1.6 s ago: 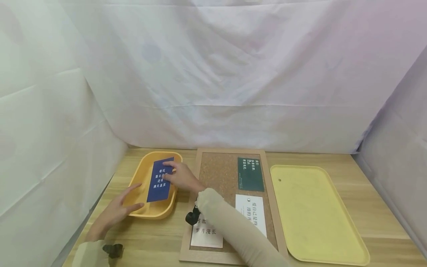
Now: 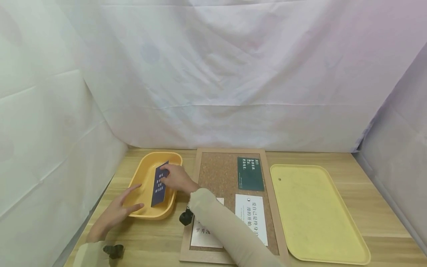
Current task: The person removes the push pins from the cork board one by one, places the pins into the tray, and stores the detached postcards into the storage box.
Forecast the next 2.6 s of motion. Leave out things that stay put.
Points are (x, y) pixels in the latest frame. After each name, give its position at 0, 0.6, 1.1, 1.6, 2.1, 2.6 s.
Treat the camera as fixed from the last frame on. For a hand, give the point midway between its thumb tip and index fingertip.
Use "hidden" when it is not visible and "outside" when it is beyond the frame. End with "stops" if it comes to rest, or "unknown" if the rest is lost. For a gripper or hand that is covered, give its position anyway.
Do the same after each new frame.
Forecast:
right hand: (159, 175) (159, 175) (159, 175) (160, 176) (163, 176) (176, 172)

